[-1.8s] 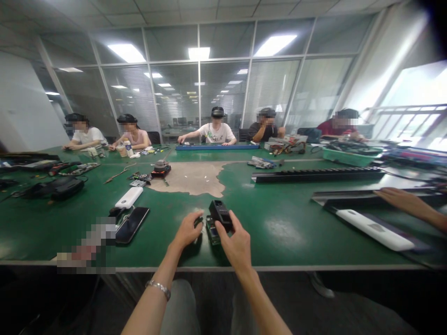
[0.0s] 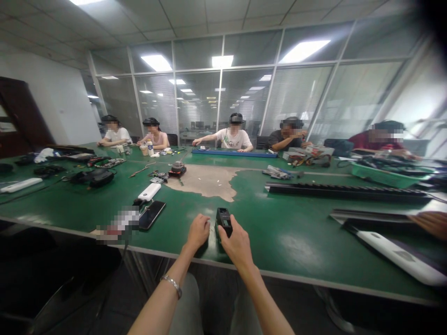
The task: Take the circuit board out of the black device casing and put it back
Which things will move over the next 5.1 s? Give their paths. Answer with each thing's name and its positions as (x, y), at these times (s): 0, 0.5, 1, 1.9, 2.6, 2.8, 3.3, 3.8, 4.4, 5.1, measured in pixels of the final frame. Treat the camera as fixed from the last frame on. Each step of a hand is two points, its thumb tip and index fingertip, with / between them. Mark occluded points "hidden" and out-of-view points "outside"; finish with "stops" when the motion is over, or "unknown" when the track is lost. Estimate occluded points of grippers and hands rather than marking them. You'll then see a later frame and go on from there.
black device casing: (224, 222) (221, 224) (224, 231) (236, 218) (240, 230) (241, 231) (226, 221) (222, 227) (220, 229) (223, 217)
left hand: (208, 222)/(212, 220) (208, 223)/(213, 219) (209, 228)/(216, 214) (210, 228)/(212, 211) (209, 228)/(212, 212) (209, 227)/(211, 212) (208, 227)/(210, 210) (207, 228)/(214, 210) stops
right hand: (222, 227)/(231, 215) (221, 230)/(228, 218) (223, 239)/(234, 225) (235, 225)/(245, 215) (237, 237)/(251, 226) (239, 237)/(249, 227) (225, 228)/(235, 217) (220, 234)/(230, 223) (219, 237)/(228, 225) (221, 224)/(231, 213)

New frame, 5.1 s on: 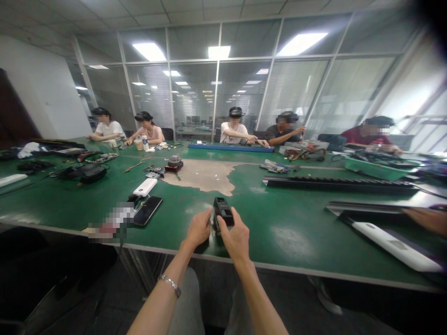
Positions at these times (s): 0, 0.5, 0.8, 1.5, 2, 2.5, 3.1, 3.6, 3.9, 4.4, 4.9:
black device casing: (223, 211) (241, 222) (241, 223) (234, 212) (220, 218) (220, 223) (225, 213) (239, 222) (240, 223) (240, 223) (221, 217)
right hand: (222, 218)/(232, 207) (240, 226)/(249, 218) (239, 229)/(253, 218) (234, 222)/(243, 211) (220, 221)/(228, 210) (217, 230)/(227, 217) (223, 221)/(234, 208) (237, 227)/(248, 217) (236, 229)/(249, 217) (239, 230)/(246, 218) (220, 221)/(228, 210)

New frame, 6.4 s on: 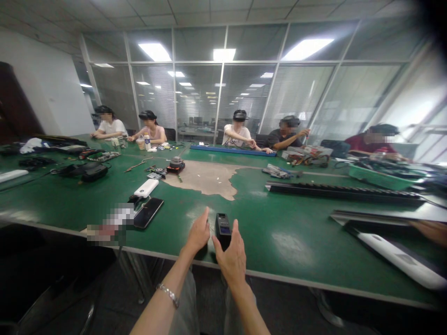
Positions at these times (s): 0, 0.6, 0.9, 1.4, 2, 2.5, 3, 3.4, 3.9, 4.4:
black device casing: (223, 229) (223, 229) (223, 225) (240, 227) (239, 230) (224, 221) (221, 228) (222, 229) (223, 228) (240, 223)
right hand: (217, 237)/(238, 221) (217, 234)/(235, 220) (220, 232)/(232, 220) (240, 236)/(252, 225) (237, 237)/(249, 227) (222, 225)/(233, 216) (219, 235)/(230, 223) (217, 235)/(233, 223) (220, 235)/(232, 224) (238, 230)/(252, 220)

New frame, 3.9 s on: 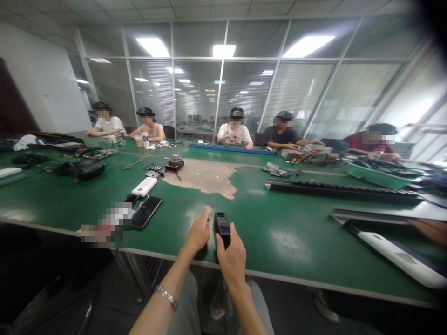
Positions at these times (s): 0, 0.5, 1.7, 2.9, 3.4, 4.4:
black device casing: (223, 228) (241, 223) (224, 223) (229, 219) (240, 231) (224, 224)
right hand: (220, 235)/(232, 223) (239, 230)/(253, 220) (225, 228)/(233, 217) (228, 228)/(240, 215) (239, 238)/(250, 228) (224, 230)/(232, 218)

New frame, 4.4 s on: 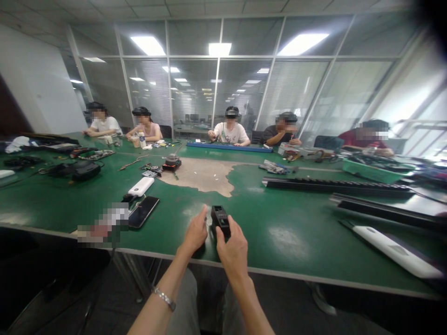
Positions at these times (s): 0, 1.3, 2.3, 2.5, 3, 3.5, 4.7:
black device casing: (221, 221) (233, 218) (243, 230) (243, 231) (243, 231) (244, 231) (221, 229)
right hand: (221, 228)/(228, 215) (232, 227)/(244, 214) (241, 240)/(252, 226) (241, 240)/(252, 226) (240, 239)/(253, 226) (241, 236)/(254, 225) (217, 239)/(228, 224)

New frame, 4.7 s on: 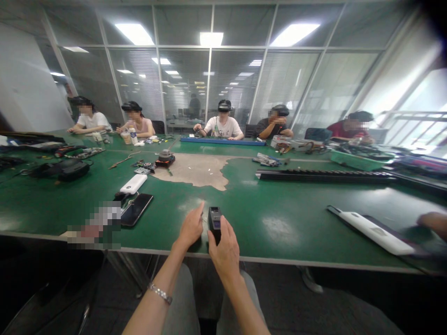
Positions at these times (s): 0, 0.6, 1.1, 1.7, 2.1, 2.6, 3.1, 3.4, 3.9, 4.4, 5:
black device casing: (215, 222) (216, 221) (243, 219) (240, 224) (240, 225) (222, 214) (216, 220) (216, 224) (215, 223) (232, 213) (239, 223)
right hand: (212, 233)/(222, 217) (214, 227)/(223, 214) (241, 224)/(252, 213) (238, 231)/(248, 219) (237, 234)/(250, 219) (221, 221)/(230, 209) (215, 228)/(223, 214) (214, 233)/(223, 218) (214, 231)/(223, 217) (230, 220)/(241, 208) (238, 230)/(247, 217)

